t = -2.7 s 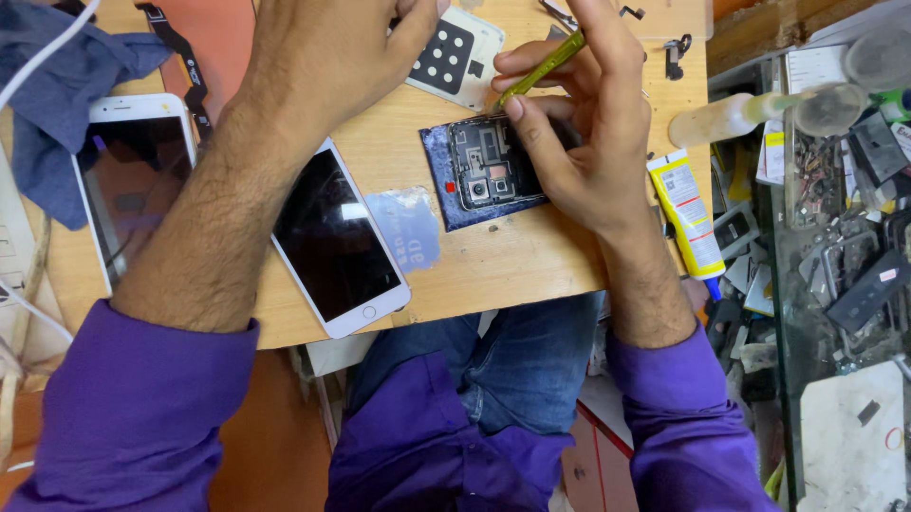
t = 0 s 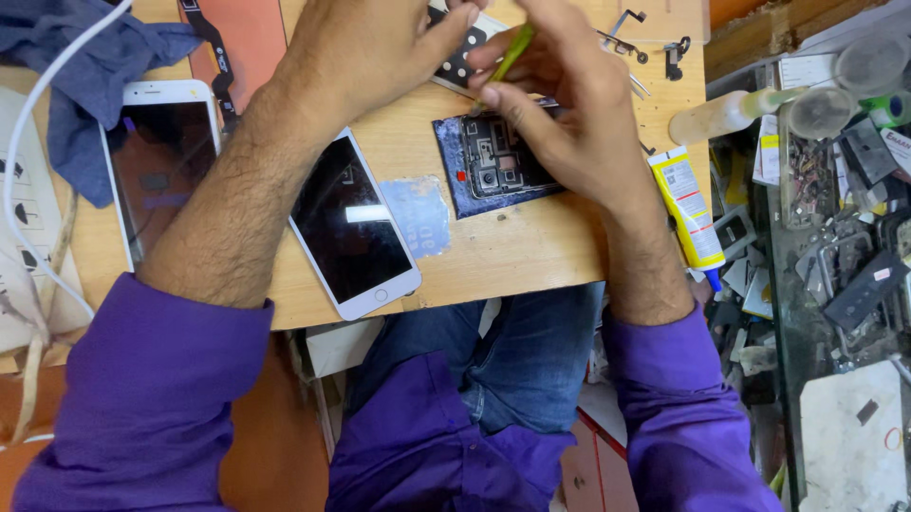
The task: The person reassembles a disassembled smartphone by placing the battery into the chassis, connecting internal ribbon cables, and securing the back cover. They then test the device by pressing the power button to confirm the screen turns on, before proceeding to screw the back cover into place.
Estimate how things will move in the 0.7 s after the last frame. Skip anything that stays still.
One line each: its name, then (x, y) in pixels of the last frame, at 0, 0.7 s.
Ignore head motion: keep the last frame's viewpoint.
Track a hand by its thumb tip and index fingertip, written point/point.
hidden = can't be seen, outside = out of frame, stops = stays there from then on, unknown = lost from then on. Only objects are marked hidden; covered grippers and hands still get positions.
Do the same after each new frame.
yellow-green precision screwdriver: (508, 60) (547, 25)
right hand: (495, 83)/outside (577, 15)/outside

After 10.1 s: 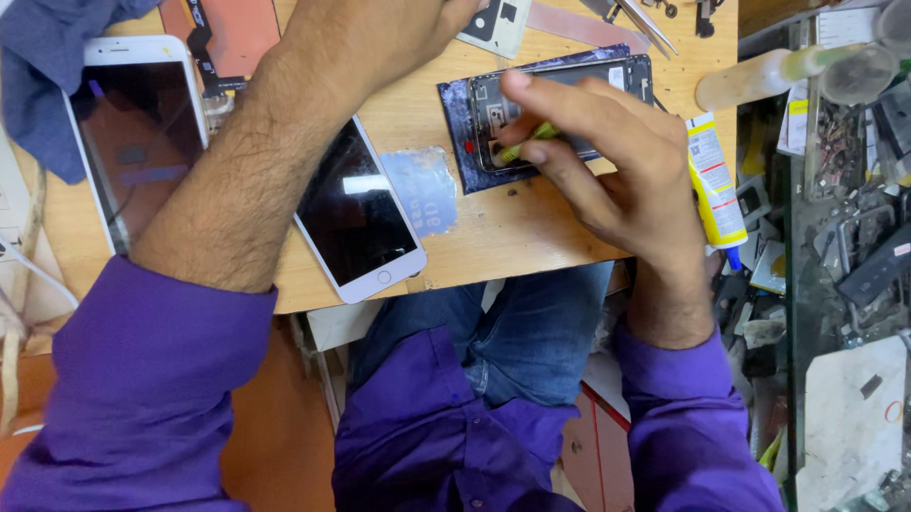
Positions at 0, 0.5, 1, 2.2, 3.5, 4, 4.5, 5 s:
yellow-green precision screwdriver: (530, 141) (544, 138) outside outside outside outside outside (653, 26)
right hand: (521, 138)/(526, 74) (546, 147)/(583, 66) outside outside outside outside outside (607, 55)/outside

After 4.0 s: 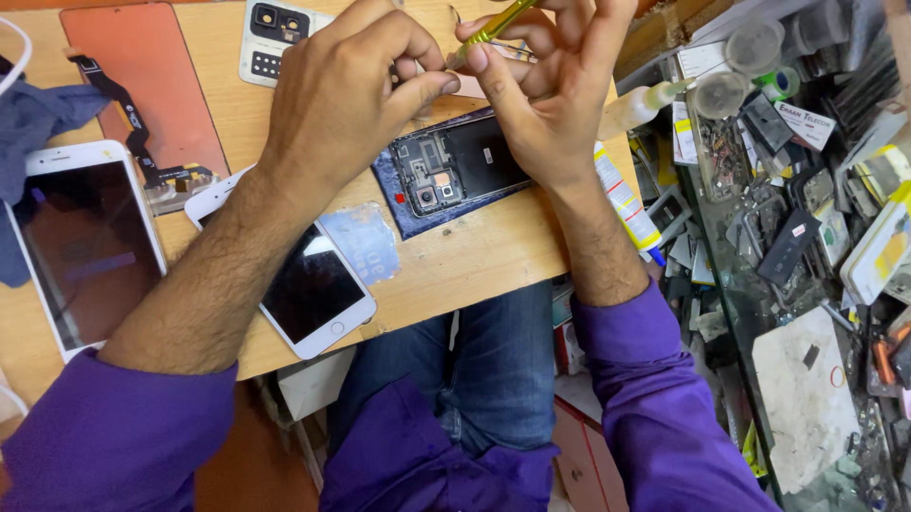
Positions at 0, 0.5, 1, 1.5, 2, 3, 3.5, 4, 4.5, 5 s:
yellow-green precision screwdriver: (498, 24) (484, 36) (519, 101) (499, 110) (506, 111) (484, 96) (402, 13) (430, 33) stops
open black smartphone chassis: (473, 161) (473, 161) (473, 161) (473, 161) (473, 161) (473, 161) (473, 161) (473, 161) (447, 186) (433, 190)
dark blue rectangular pad: (458, 174) (458, 174) (458, 174) (458, 174) (458, 174) (458, 174) (458, 174) (458, 174) (431, 194) (415, 195)
white phone back cover with black dotted patch: (292, 48) (292, 48) (292, 48) (292, 48) (292, 48) (292, 48) (319, 96) (332, 84) (364, 77) (358, 79)
left hand: (447, 86)/(417, 73) (443, 87)/(416, 70) (427, 84)/(400, 56) (425, 110)/(402, 85) (407, 79)/(381, 62) outside/(277, 2) (359, 137)/(324, 44) (349, 98)/(326, 39) (355, 92)/(336, 35) (340, 64)/(317, 20)
right hand: (479, 47)/outside (459, 69)/outside (489, 128)/(557, 40) (471, 138)/(512, 59) (472, 136)/(496, 64) (468, 118)/(504, 16) (414, 28)/(430, 10) (483, 26)/(483, 6) (430, 242)/(440, 147) (590, 187)/(617, 161)

